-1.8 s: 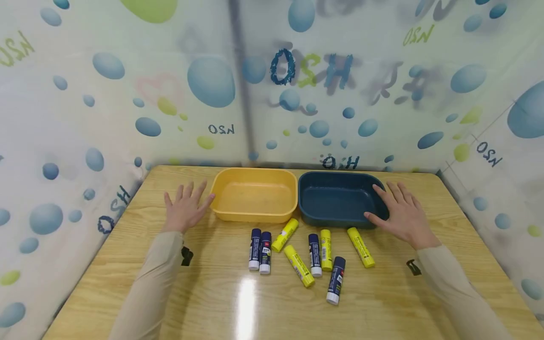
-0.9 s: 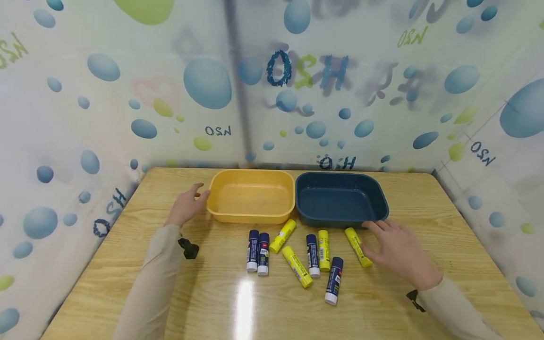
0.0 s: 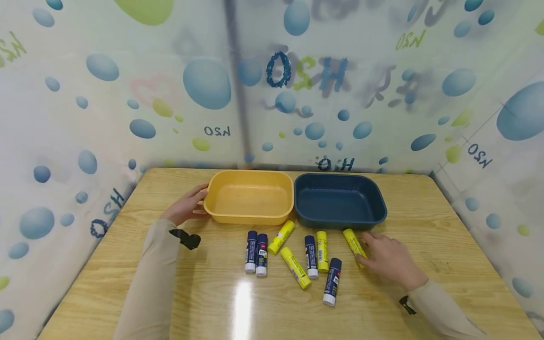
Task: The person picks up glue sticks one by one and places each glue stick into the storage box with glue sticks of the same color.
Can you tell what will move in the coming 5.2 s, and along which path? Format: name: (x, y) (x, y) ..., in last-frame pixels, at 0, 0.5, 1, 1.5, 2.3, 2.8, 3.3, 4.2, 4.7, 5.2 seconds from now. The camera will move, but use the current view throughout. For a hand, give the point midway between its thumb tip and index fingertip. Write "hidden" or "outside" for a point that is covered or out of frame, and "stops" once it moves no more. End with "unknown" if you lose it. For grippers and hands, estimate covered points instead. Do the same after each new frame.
yellow glue stick: (355, 247) (354, 247) (351, 248) (347, 247) (344, 247) (342, 245) (340, 234) (320, 194) (315, 198) (310, 202)
right hand: (353, 249) (349, 248) (347, 249) (341, 247) (338, 247) (336, 244) (334, 233) (314, 192) (307, 197) (303, 201)

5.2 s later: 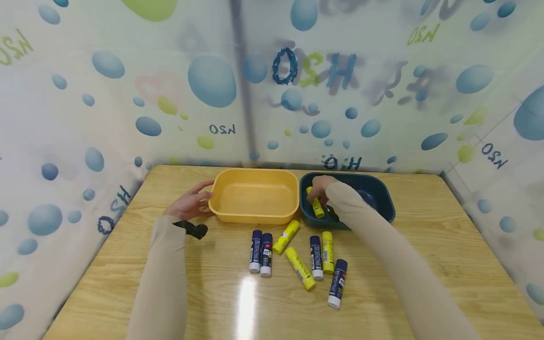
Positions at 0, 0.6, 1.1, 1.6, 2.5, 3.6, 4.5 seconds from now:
navy glue stick with white base: (337, 283) (337, 283) (337, 283) (337, 283) (337, 283) (336, 285) (327, 273)
right hand: (309, 200) (306, 205) (304, 202) (322, 224) (334, 266) (330, 280) (326, 271)

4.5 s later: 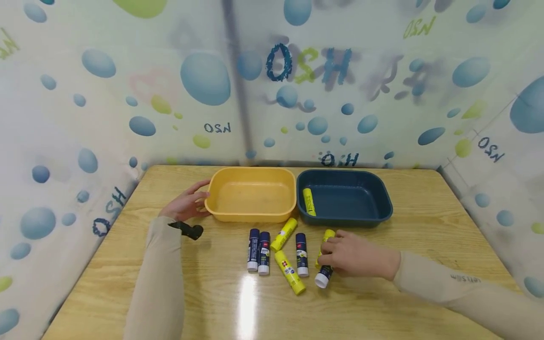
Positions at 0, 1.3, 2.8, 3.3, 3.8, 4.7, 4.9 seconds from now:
navy glue stick with white base: (326, 271) (292, 235) (264, 206) (265, 211) (265, 203) stops
right hand: (325, 269) (292, 233) (257, 205) (256, 207) (251, 199) (260, 217) (269, 219)

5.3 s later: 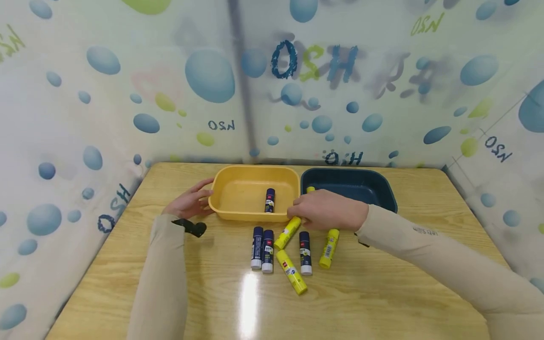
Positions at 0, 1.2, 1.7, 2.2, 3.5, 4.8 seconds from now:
yellow glue stick: (329, 248) (327, 247) (328, 245) (329, 248) (336, 202) (328, 186)
right hand: (292, 227) (330, 245) (326, 244) (326, 245) (332, 202) (322, 184)

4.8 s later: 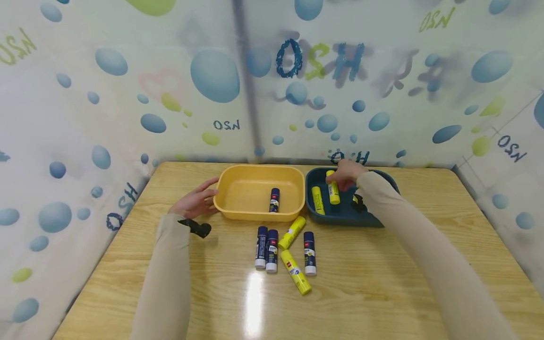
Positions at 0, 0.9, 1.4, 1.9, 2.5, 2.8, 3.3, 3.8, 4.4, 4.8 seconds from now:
yellow glue stick: (332, 187) (326, 200) stops
right hand: (327, 184) (320, 196) (321, 197) (323, 196) (316, 211) (312, 222) (308, 243) (306, 251) (304, 245) (302, 238)

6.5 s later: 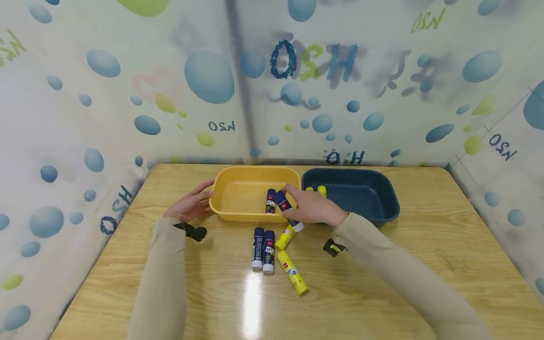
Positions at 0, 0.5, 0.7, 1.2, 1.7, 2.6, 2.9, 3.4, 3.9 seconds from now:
navy glue stick with white base: (288, 211) (280, 192) (278, 187) (279, 184) (276, 192) (274, 202) (275, 201) (284, 204) (284, 204)
right hand: (276, 204) (269, 185) (268, 180) (270, 178) (269, 187) (270, 191) (270, 188) (272, 191) (274, 199)

